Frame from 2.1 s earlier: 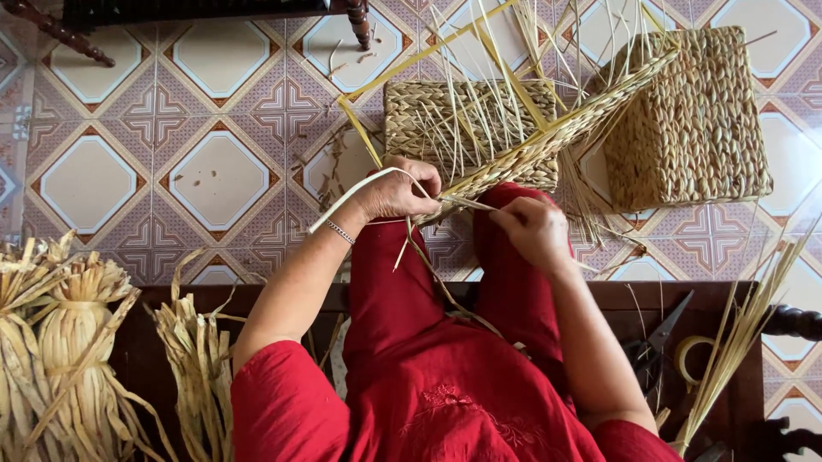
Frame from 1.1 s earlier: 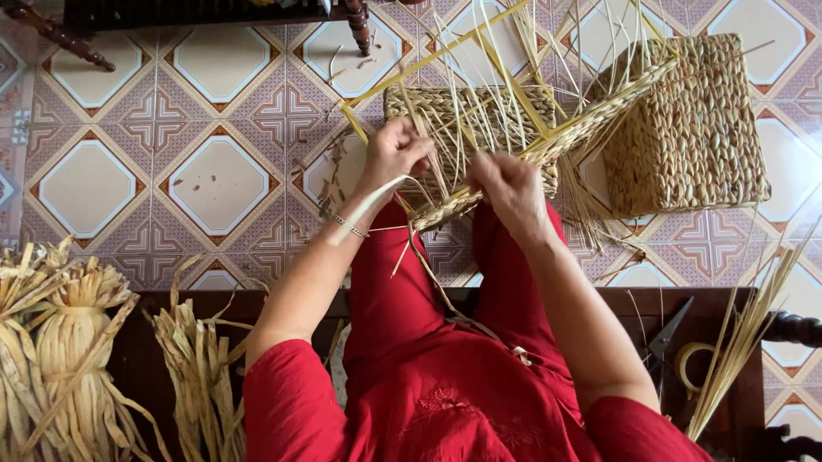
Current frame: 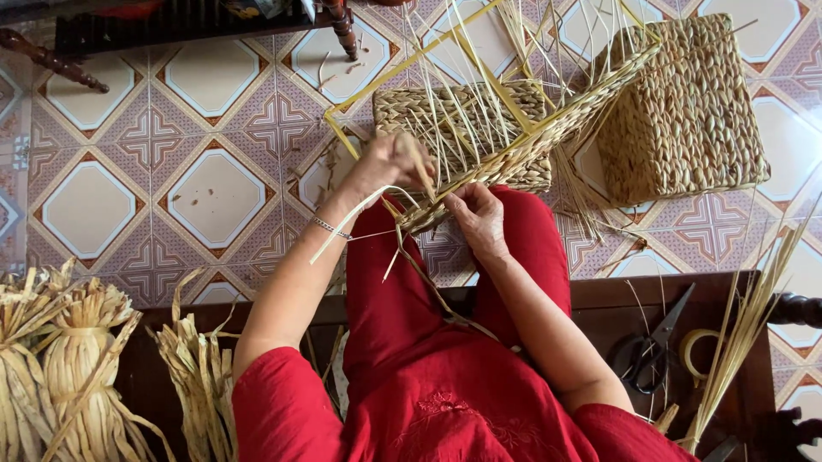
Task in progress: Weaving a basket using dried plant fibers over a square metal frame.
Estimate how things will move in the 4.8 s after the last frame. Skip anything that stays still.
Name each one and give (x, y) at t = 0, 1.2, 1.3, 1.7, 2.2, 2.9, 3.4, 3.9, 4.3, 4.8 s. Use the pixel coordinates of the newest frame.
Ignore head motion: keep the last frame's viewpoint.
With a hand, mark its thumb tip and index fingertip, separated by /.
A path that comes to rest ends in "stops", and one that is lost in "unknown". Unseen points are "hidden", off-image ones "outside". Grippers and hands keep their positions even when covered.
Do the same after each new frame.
dried plant fiber weaving strand: (421, 169) (436, 166) (437, 167) (441, 173) (472, 203) (481, 198) (526, 211) (452, 222) (412, 180) (433, 167)
left hand: (410, 150)/(415, 162) (438, 190)/(430, 177) (440, 193)/(430, 179) (441, 191)/(436, 183) (416, 201)/(433, 196) (430, 178)/(432, 189) (423, 180)/(424, 189) (418, 181)/(426, 185) (388, 190)/(417, 159) (436, 171)/(425, 134)
right hand: (448, 196)/(454, 201) (444, 198)/(452, 200) (445, 198)/(454, 200) (442, 200)/(451, 194) (506, 209)/(509, 207) (504, 199)/(504, 181) (452, 196)/(466, 196) (459, 234)/(457, 215) (455, 206)/(455, 205) (455, 196)/(467, 218)

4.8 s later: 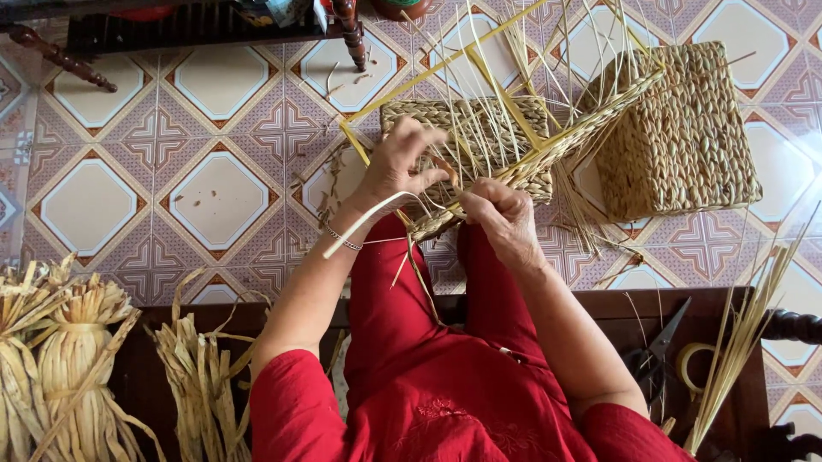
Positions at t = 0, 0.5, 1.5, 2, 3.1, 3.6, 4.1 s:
dried plant fiber weaving strand: (446, 168) (437, 191) (440, 202) (492, 221) (471, 212) (468, 207) (441, 183)
left hand: (447, 173)/(438, 136) (443, 183)/(451, 175) (450, 193)/(449, 183) (439, 194)/(449, 187) (445, 203)/(450, 197) (426, 192)/(440, 183) (438, 178)/(403, 167)
right hand: (466, 198)/(477, 220) (462, 208)/(468, 202) (453, 204)/(461, 201) (541, 252)/(547, 253) (492, 220)/(492, 214) (495, 198)/(483, 204) (465, 196)/(476, 221)

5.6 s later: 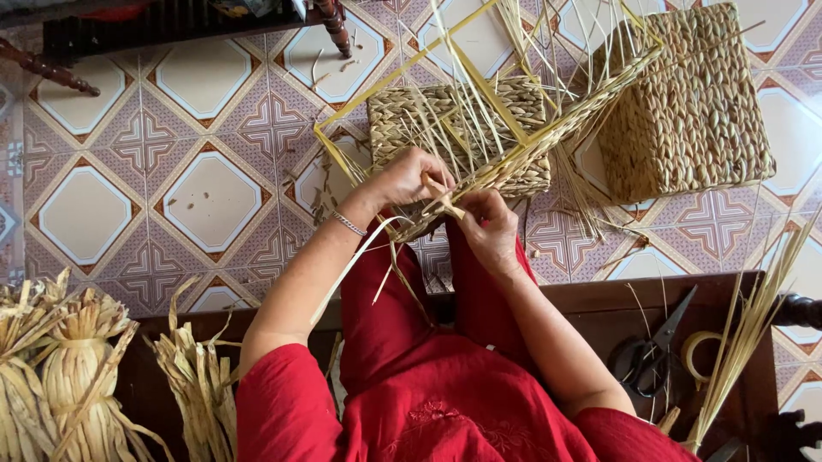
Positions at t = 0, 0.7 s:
dried plant fiber weaving strand: (444, 203) (487, 206)
left hand: (451, 194)/(448, 189) (435, 201)/(445, 195)
right hand: (459, 208)/(467, 201) (523, 216)/(529, 217)

